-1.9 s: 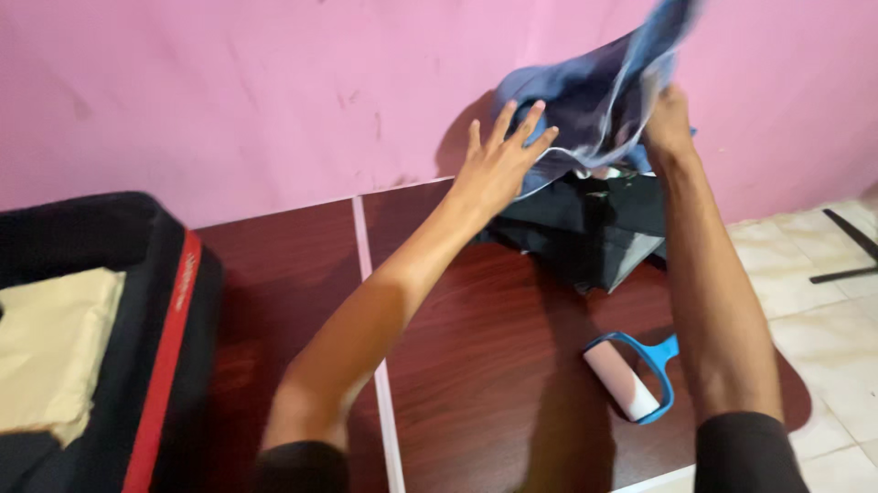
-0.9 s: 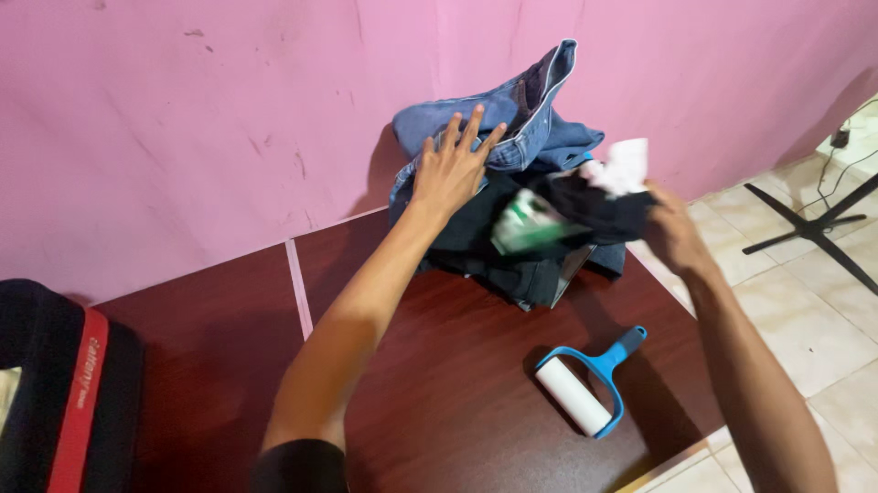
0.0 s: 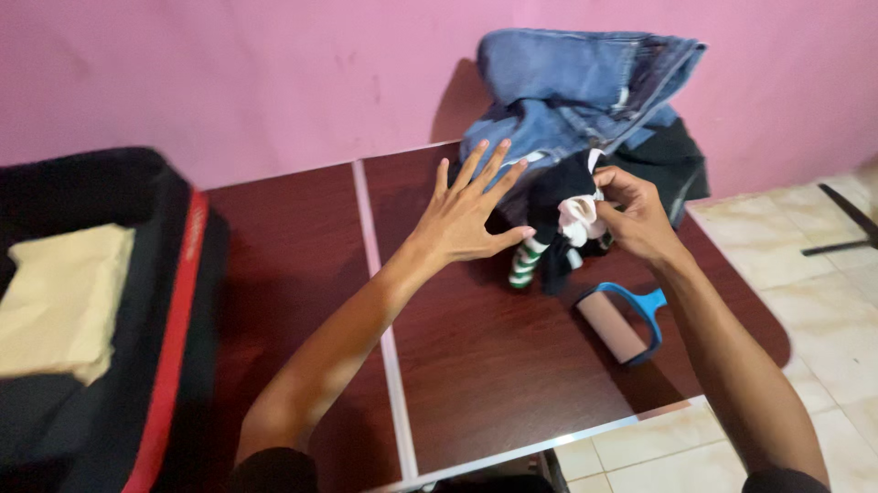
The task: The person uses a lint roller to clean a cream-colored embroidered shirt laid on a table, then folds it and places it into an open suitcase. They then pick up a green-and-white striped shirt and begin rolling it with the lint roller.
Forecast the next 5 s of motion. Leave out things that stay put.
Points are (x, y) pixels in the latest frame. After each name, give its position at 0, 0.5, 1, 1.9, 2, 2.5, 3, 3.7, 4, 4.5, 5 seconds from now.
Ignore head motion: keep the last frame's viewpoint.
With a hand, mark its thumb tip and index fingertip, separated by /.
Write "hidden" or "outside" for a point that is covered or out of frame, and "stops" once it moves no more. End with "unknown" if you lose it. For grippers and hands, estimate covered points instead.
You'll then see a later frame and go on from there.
green-and-white striped shirt with navy top: (560, 219) (399, 292) (405, 297) (378, 270) (380, 272) (383, 279) (416, 382) (370, 312) (355, 297) (365, 307) (367, 311)
left hand: (529, 238)/(524, 161) (354, 289)/(338, 288) (361, 266)/(353, 254) (355, 301)/(333, 263) (348, 301)/(341, 268) (280, 262)/(279, 247) (337, 359)/(325, 347) (240, 217)/(210, 192) (344, 312)/(321, 256) (363, 404)/(330, 335) (385, 470)/(361, 374)
right hand: (587, 204)/(586, 195) (438, 231)/(432, 203) (438, 284)/(433, 252) (438, 257)/(432, 227) (438, 277)/(425, 240) (465, 199)/(448, 192) (449, 332)/(438, 322) (407, 174)/(409, 151) (410, 259)/(396, 223) (442, 256)/(429, 228) (451, 335)/(433, 294)

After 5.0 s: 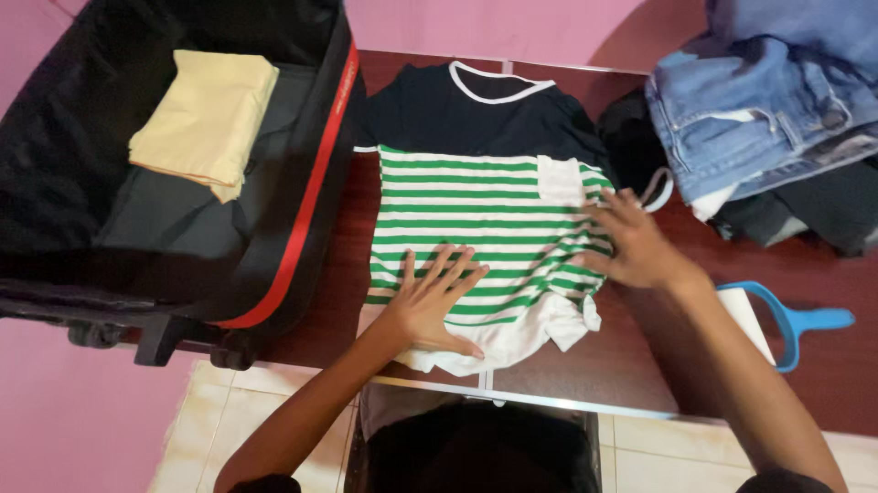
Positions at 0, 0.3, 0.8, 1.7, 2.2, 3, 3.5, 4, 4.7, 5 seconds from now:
green-and-white striped shirt with navy top: (480, 219) (492, 223) (502, 235) stops
blue lint roller: (771, 323) (771, 323) (771, 323) (715, 260) (609, 93) (558, 101) (564, 91) (561, 110) (560, 90) (555, 99)
left hand: (478, 355)/(481, 264) (490, 383)/(506, 290) (580, 395)/(599, 324) (558, 264)/(553, 197) (500, 238)/(483, 183) (507, 145)/(496, 110) stops
right hand: (579, 263)/(578, 217) (579, 355)/(572, 272) (689, 374)/(692, 327) (719, 248)/(730, 235) (605, 64)/(632, 25) (558, 96)/(583, 29) (568, 98)/(599, 7) (567, 107)/(590, 6) (562, 100)/outside (559, 104)/(581, 7)

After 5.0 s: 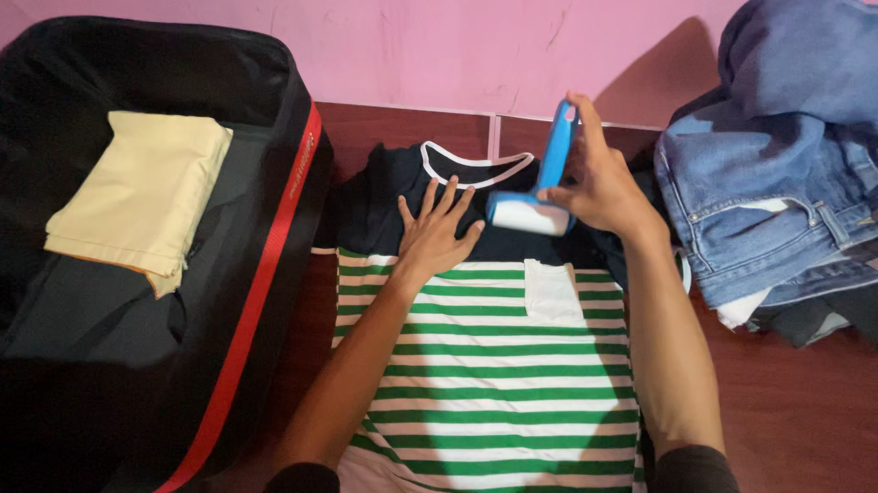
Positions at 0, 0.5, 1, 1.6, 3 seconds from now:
blue lint roller: (538, 189) (541, 217) (568, 223) (570, 236) (545, 236)
left hand: (478, 228)/(469, 186) (478, 224)/(469, 186) (481, 225)/(468, 189) (481, 225)/(471, 184) (484, 234)/(489, 201)
right hand: (542, 199)/(569, 95) (546, 217)/(565, 109) (574, 234)/(605, 127) (577, 245)/(603, 131) (552, 251)/(573, 144)

